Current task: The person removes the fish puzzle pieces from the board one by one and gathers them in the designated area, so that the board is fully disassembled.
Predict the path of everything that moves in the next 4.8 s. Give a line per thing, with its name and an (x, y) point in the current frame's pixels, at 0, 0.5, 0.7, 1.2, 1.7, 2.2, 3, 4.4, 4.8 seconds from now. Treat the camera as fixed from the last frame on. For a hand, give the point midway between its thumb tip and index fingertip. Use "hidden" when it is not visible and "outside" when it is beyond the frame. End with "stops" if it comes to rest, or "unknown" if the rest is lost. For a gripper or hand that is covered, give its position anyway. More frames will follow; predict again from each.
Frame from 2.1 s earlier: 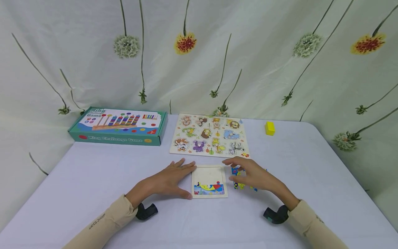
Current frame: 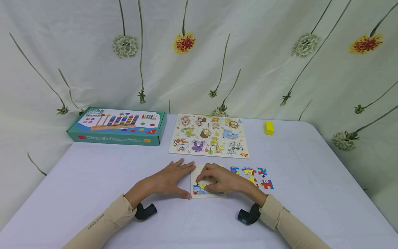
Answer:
blue corner puzzle piece with small crab: (197, 190) (197, 190) (197, 190) (198, 189) (197, 189) (197, 188) (199, 188) (238, 195) (240, 197)
right hand: (193, 185) (193, 185) (193, 185) (193, 185) (191, 185) (190, 184) (193, 183) (231, 190) (234, 193)

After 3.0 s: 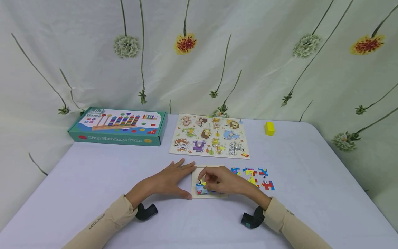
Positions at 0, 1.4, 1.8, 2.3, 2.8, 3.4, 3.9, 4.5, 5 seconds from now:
blue corner puzzle piece with small crab: (200, 189) (239, 196) (241, 197) (240, 197) (240, 198) stops
right hand: (194, 183) (232, 190) (234, 193) (234, 194) (234, 194) (235, 195) (234, 192) (217, 182) (203, 183)

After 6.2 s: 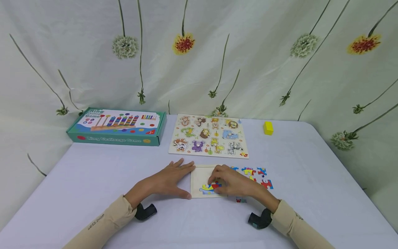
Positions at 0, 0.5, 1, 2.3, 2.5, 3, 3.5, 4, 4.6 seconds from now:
yellow and blue fish belly puzzle piece: (208, 190) (207, 189) (207, 189) (207, 188) (207, 188) (207, 188) (209, 186) (229, 187) (246, 191)
right hand: (204, 188) (204, 188) (205, 188) (203, 187) (204, 187) (203, 186) (205, 184) (225, 185) (243, 190)

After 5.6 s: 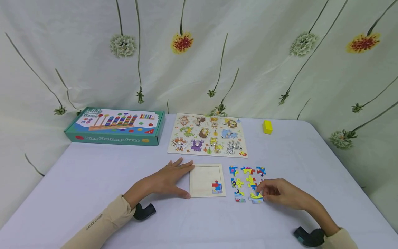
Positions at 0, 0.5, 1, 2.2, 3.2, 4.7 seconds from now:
right hand: (252, 195) (252, 196) (253, 197) (221, 181) (209, 187) (209, 184)

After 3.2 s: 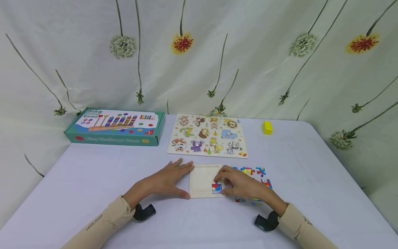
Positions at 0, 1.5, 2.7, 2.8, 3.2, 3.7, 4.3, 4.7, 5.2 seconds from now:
red and blue corner puzzle piece: (217, 188) (217, 188) (225, 189) (229, 188) (235, 190) (242, 190) (252, 191) (258, 195) (265, 199)
right hand: (209, 188) (209, 184) (218, 183) (221, 184) (227, 185) (235, 186) (245, 188) (250, 190) (256, 192)

